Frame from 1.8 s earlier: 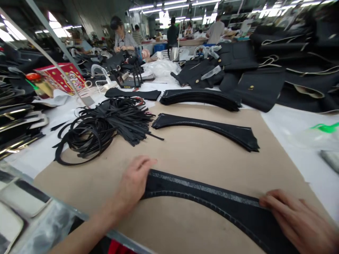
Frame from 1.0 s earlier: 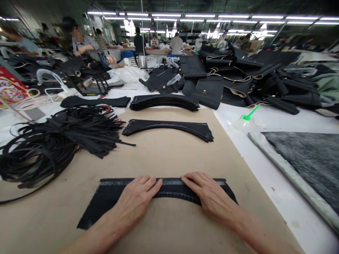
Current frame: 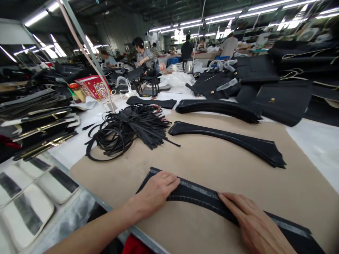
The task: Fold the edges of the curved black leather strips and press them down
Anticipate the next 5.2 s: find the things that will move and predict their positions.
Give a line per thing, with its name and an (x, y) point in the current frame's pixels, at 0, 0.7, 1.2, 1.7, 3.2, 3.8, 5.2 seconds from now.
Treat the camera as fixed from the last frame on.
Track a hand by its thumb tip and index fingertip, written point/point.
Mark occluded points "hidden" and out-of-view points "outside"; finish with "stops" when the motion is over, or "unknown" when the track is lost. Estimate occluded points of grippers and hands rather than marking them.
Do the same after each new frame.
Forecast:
curved black leather panel: (197, 195) (197, 193) (197, 196) (196, 196) (190, 192) (197, 195) (218, 203)
left hand: (172, 188)/(183, 183) (155, 169)/(158, 169) (154, 168)/(160, 168) (156, 175)/(158, 174) (164, 182)/(176, 179) (173, 185)/(183, 183) (197, 199)/(212, 191)
right hand: (246, 217)/(219, 197) (183, 181)/(180, 176) (171, 174)/(170, 176) (174, 182)/(169, 182) (192, 190)/(186, 187) (208, 193)/(201, 193) (231, 201)/(230, 204)

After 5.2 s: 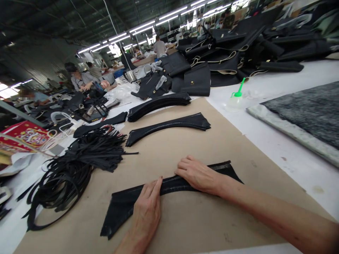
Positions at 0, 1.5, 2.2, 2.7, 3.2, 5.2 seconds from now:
curved black leather panel: (172, 184) (178, 179) (184, 179) (187, 178) (188, 178) (178, 180)
left hand: (156, 192)/(163, 178) (165, 183)/(176, 174) (182, 177)/(187, 165) (186, 180)/(193, 170) (193, 178)/(199, 167) (124, 189)/(128, 183)
right hand: (180, 175)/(181, 178) (192, 178)/(188, 176) (200, 171)/(193, 169) (214, 170)/(210, 171) (222, 170)/(209, 166) unknown

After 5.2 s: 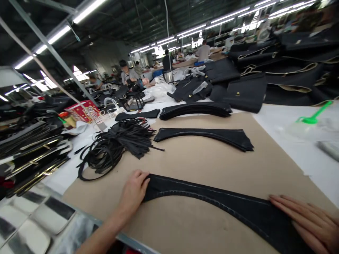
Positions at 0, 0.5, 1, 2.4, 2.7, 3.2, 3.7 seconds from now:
curved black leather panel: (196, 191) (188, 191) (198, 175) (206, 132) stops
left hand: (149, 178)/(151, 174) (141, 181)/(142, 174) (150, 163)/(150, 157) (308, 220)/(319, 215) unknown

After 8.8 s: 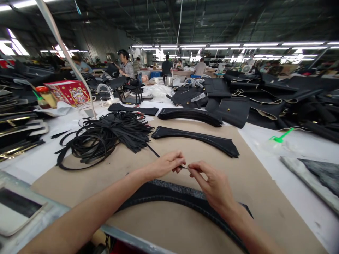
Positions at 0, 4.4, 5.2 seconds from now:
curved black leather panel: (180, 195) (175, 196) (166, 193)
thin black strip: (165, 161) (175, 185) (166, 183)
left hand: (187, 161)/(186, 165) (153, 199)/(163, 194) (156, 199)/(164, 193)
right hand: (191, 168)/(189, 170) (197, 189)/(195, 185) (168, 183)/(167, 186)

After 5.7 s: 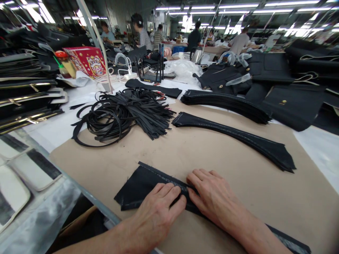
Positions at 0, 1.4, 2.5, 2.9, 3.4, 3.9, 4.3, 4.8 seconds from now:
curved black leather panel: (187, 195) (181, 197) (184, 204) (183, 205) (184, 203) (190, 204) (192, 204) (193, 204)
thin black strip: (189, 186) (182, 183) (185, 189) hidden hidden hidden hidden hidden
left hand: (177, 204)/(187, 199) (138, 164)/(145, 161) (141, 172)/(148, 166) (142, 168)/(146, 173) (142, 177)/(145, 177) (140, 179)/(154, 175) (145, 183)/(161, 180) (151, 189)/(168, 184)
right hand: (192, 186)/(191, 190) (215, 201)/(194, 187) (161, 175)/(155, 173) (157, 174)/(155, 176) (160, 183)/(153, 185) (158, 186)/(154, 184) (176, 189)/(177, 192) (183, 198)/(179, 196)

